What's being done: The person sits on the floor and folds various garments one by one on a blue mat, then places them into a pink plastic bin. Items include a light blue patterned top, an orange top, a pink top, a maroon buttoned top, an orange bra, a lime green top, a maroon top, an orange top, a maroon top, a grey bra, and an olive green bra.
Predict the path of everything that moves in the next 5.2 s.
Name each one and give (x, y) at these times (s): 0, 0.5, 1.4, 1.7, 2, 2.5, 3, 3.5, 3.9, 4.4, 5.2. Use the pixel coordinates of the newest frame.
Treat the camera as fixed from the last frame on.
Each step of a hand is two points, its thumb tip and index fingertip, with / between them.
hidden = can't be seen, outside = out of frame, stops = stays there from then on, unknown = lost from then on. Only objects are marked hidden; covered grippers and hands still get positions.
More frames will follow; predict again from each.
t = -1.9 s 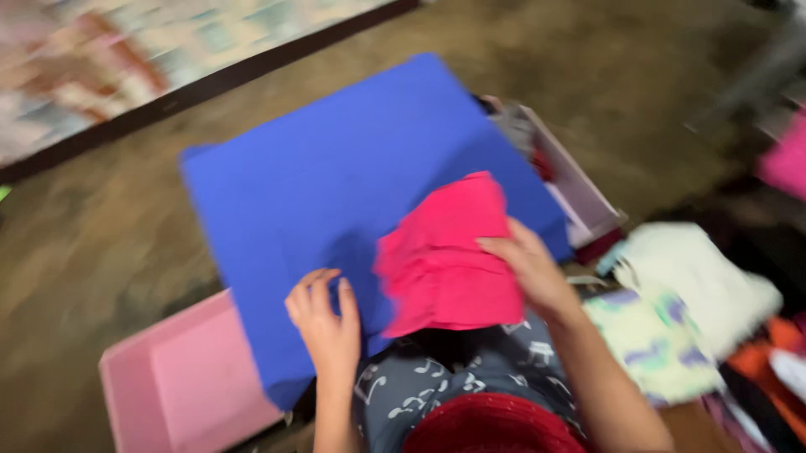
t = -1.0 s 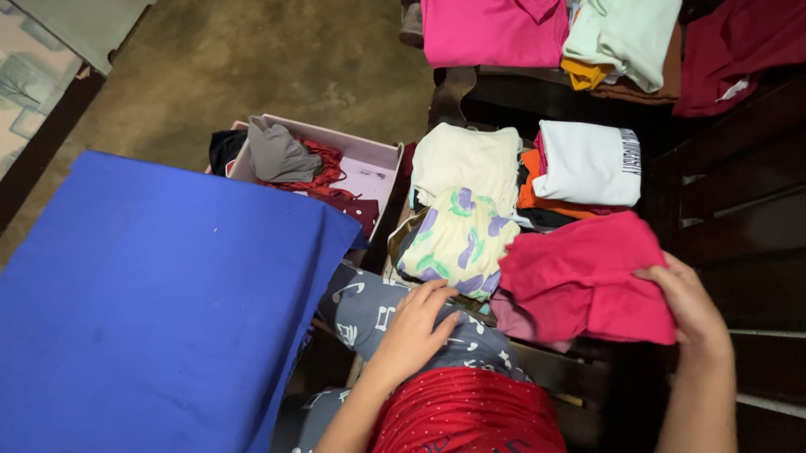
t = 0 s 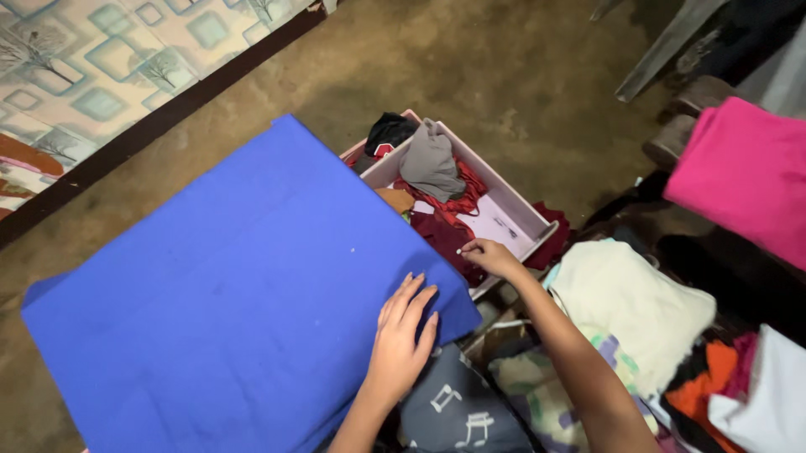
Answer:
maroon buttoned top: (447, 239) (453, 258) (452, 247) (455, 134) (351, 277) (344, 316) (298, 333) (345, 385) (296, 329) (295, 335) (331, 352)
left hand: (434, 320)/(431, 292) (436, 300)/(435, 281) (438, 301)/(439, 289) (398, 291)/(399, 276) (230, 316)/(245, 289) (241, 418)/(220, 419) outside outside outside outside outside
right hand: (462, 257)/(463, 251) (454, 267)/(484, 238) (465, 229)/(461, 235) (464, 223)/(456, 207) (385, 351)/(371, 353) (288, 383)/(285, 343) (314, 327)/(322, 318) (400, 351)/(391, 339) (389, 265)/(402, 283) (287, 193)/(289, 185) (385, 307)/(381, 300)

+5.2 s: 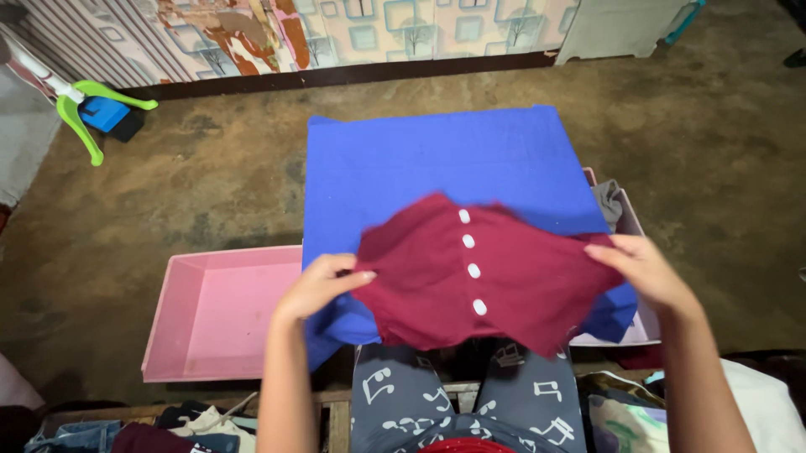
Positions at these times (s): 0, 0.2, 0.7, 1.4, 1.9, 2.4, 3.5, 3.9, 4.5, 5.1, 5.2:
maroon buttoned top: (476, 274) (483, 270) (474, 222) (407, 234) (435, 217) outside outside hidden hidden hidden hidden
orange-brown bra: (547, 209) (547, 209) (547, 209) (547, 209) (547, 209) (547, 209) (547, 209) (547, 209) (547, 209) (551, 210) (566, 216)
left hand: (368, 274)/(363, 276) (333, 220)/(337, 230) (355, 258)/(350, 265) (346, 271)/(359, 281) (451, 268)/(450, 260) outside (632, 284)/(642, 268) (621, 224)/(632, 205) (630, 174)/(638, 157) (626, 181)/(633, 165) (626, 179)/(630, 166)
right hand: (593, 247)/(581, 245) (643, 195)/(627, 202) (612, 241)/(607, 257) (375, 287)/(369, 253) (464, 267)/(467, 252) outside (673, 334)/(673, 324) (617, 260)/(614, 255) (554, 230)/(565, 224) (561, 219)/(562, 218) (578, 228)/(575, 228)

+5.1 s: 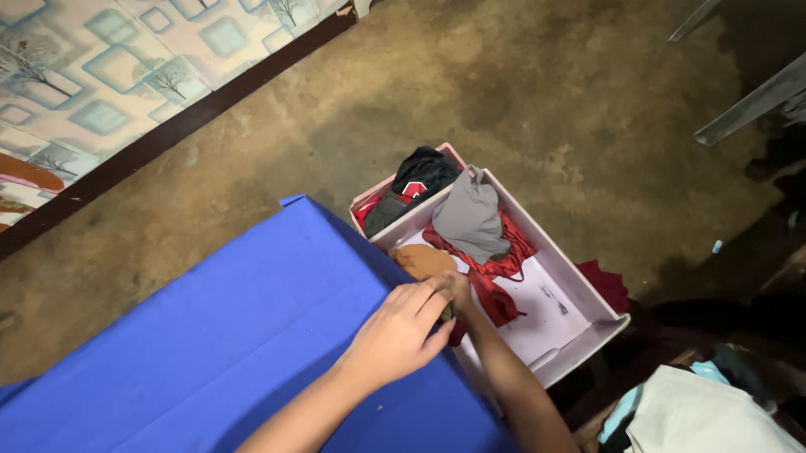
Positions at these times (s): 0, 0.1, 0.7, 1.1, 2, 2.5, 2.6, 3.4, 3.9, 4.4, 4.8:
orange tank top: hidden hidden (535, 383) (557, 367) (540, 362) outside outside outside outside outside outside
orange-brown bra: (423, 260) (442, 263) (502, 298) stops
left hand: (449, 327)/(447, 298) (447, 326)/(443, 300) (491, 426)/(489, 408) outside (587, 452)/(587, 418) outside outside unknown
right hand: (436, 274)/(437, 270) (459, 278)/(456, 279) (580, 348)/(570, 347) (540, 355)/(542, 345) (545, 329)/(547, 313) outside outside outside outside outside outside

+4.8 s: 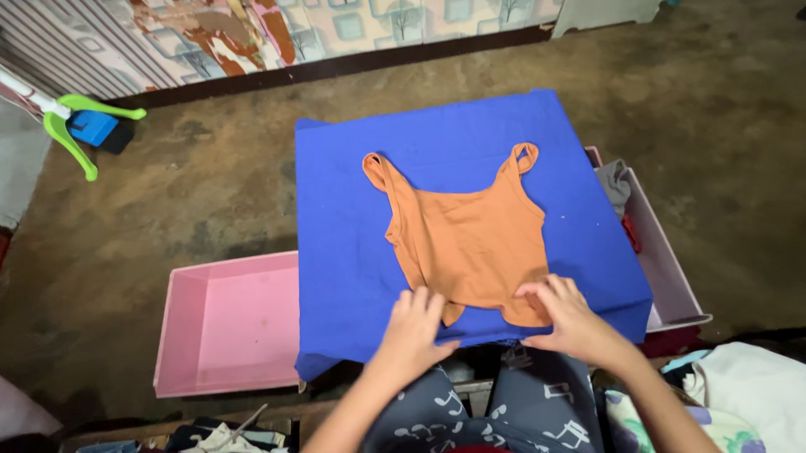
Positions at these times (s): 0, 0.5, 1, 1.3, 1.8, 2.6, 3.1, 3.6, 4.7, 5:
orange tank top: (472, 245) (479, 257) (501, 251) (476, 209) (465, 272) (468, 263) (523, 396) (699, 408) outside outside
left hand: (452, 340)/(439, 301) (411, 293)/(405, 285) (385, 270)/(379, 259) (331, 158)/(339, 146) (397, 334)/(402, 327) (363, 240)/(360, 241) (494, 271)/(489, 267) (720, 336)/(718, 317) outside/(731, 439) (701, 299)/(710, 278)
right hand: (527, 337)/(523, 295) (577, 292)/(578, 269) (646, 229)/(653, 214) (640, 141)/(638, 131) (568, 317)/(560, 301) (574, 223)/(580, 220) (669, 289)/(707, 291) (732, 417)/(751, 391) outside (709, 387)/(712, 379)

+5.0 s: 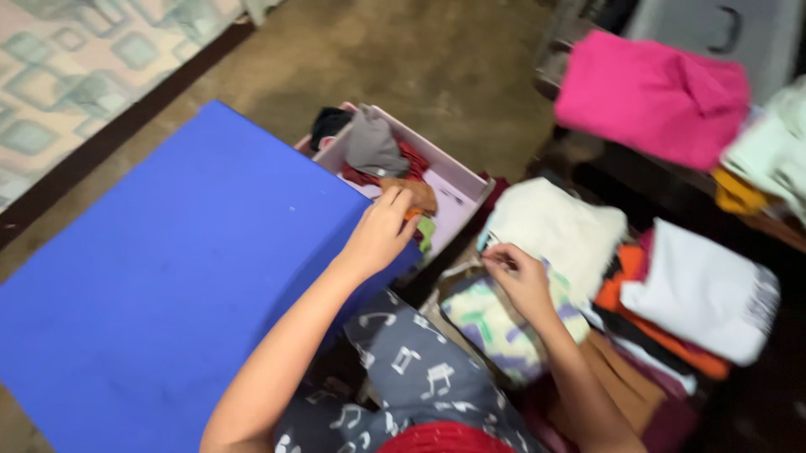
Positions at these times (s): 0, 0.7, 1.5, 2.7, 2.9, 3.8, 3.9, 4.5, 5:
lime green top: (424, 233) (421, 214) (425, 214) (403, 107) (344, 161) (218, 271) (205, 293) (246, 326) (176, 323)
left hand: (418, 222)/(412, 202) (377, 183)/(375, 166) (392, 185)/(392, 172) (374, 181)/(347, 146) (322, 186)/(318, 164) (146, 427)/(157, 402) (153, 429)/(151, 394) (157, 392)/(159, 400) outside/(28, 403)
right hand: (491, 266)/(489, 258) (410, 219)/(415, 220) (421, 214)/(419, 218) (441, 104)/(423, 94) (381, 124)/(357, 128) (73, 13)/(75, 3) outside (318, 257)/(336, 251) (321, 203)/(324, 216)

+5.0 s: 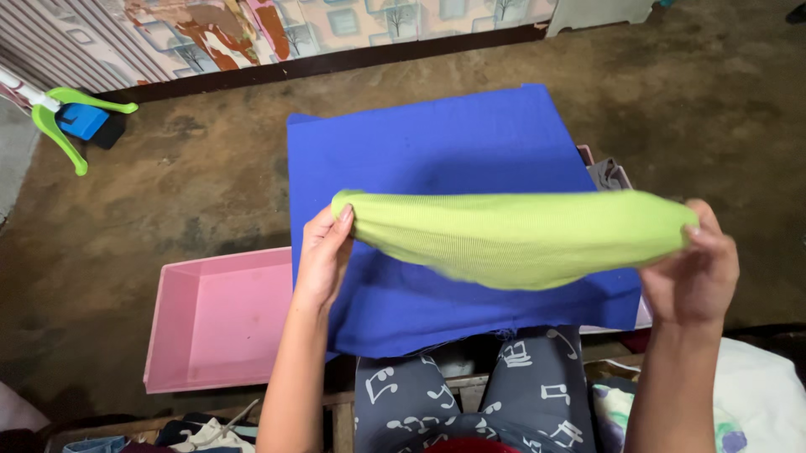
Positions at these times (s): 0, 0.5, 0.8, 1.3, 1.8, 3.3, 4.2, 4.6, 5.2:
lime green top: (516, 235) (486, 151) (476, 235) (464, 237) (410, 234) outside hidden hidden hidden
orange-brown bra: (593, 259) (593, 259) (593, 259) (593, 259) (593, 259) (593, 259) (637, 238) (683, 197) (683, 197)
dark maroon top: (767, 161) (767, 161) (767, 161) (767, 161) (767, 161) (767, 161) (767, 161) (716, 153) outside
left hand: (347, 215)/(366, 207) (345, 171)/(357, 159) (385, 281)/(376, 282) (383, 288)/(378, 293) (380, 297)/(362, 268) outside (645, 204)/(654, 191) (647, 203)/(660, 195) (666, 193)/(680, 175)
right hand: (694, 233)/(679, 243) (649, 141)/(672, 130) (582, 263)/(588, 255) (550, 230)/(561, 219) (400, 305)/(392, 269) outside (605, 259)/(602, 257) (568, 243)/(577, 232) (633, 210)/(621, 209)

